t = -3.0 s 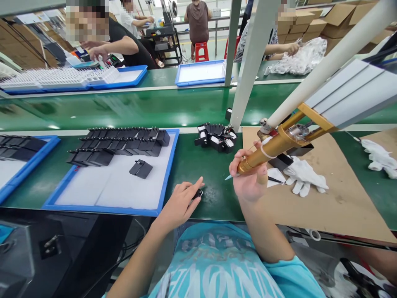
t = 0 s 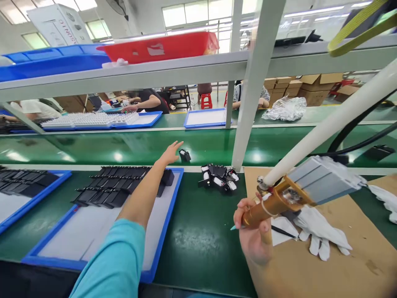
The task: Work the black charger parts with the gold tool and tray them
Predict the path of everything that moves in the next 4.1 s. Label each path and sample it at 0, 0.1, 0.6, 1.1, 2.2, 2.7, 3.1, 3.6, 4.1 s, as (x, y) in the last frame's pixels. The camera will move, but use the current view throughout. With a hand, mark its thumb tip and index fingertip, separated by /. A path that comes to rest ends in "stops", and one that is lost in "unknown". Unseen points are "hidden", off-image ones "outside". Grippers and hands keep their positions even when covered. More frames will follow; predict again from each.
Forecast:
gold dispensing tool: (280, 200) (274, 202) (275, 200) (280, 201) (270, 212) (269, 212) (265, 211) (264, 210) (275, 203)
black charger with white insert: (185, 156) (185, 155) (190, 192) (205, 249) (203, 255) (204, 255) (209, 251) (209, 249) (204, 235)
left hand: (178, 157)/(182, 144) (183, 155)/(185, 148) (188, 194)/(187, 186) (212, 256)/(210, 220) (213, 255)/(206, 239) (213, 257)/(207, 244) (218, 251)/(212, 239) (219, 248)/(214, 236) (213, 230)/(215, 219)
right hand: (264, 221)/(252, 210) (264, 219)/(251, 209) (265, 221)/(253, 209) (264, 223)/(254, 210) (256, 236)/(240, 203) (257, 236)/(238, 211) (252, 237)/(234, 202) (255, 237)/(235, 207) (268, 224)/(251, 203)

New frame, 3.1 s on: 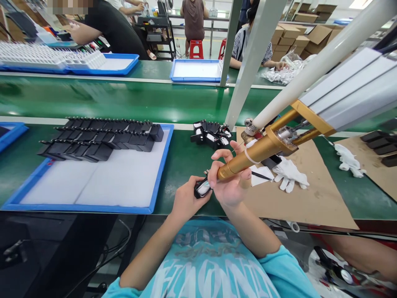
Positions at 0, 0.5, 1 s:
gold dispensing tool: (265, 147) (264, 146) (273, 143)
black charger with white insert: (203, 188) (203, 186) (199, 176)
left hand: (209, 191)/(204, 183) (210, 188)/(206, 181) (205, 176)/(207, 169)
right hand: (249, 168)/(233, 144) (252, 168)/(234, 148) (263, 160)/(247, 147)

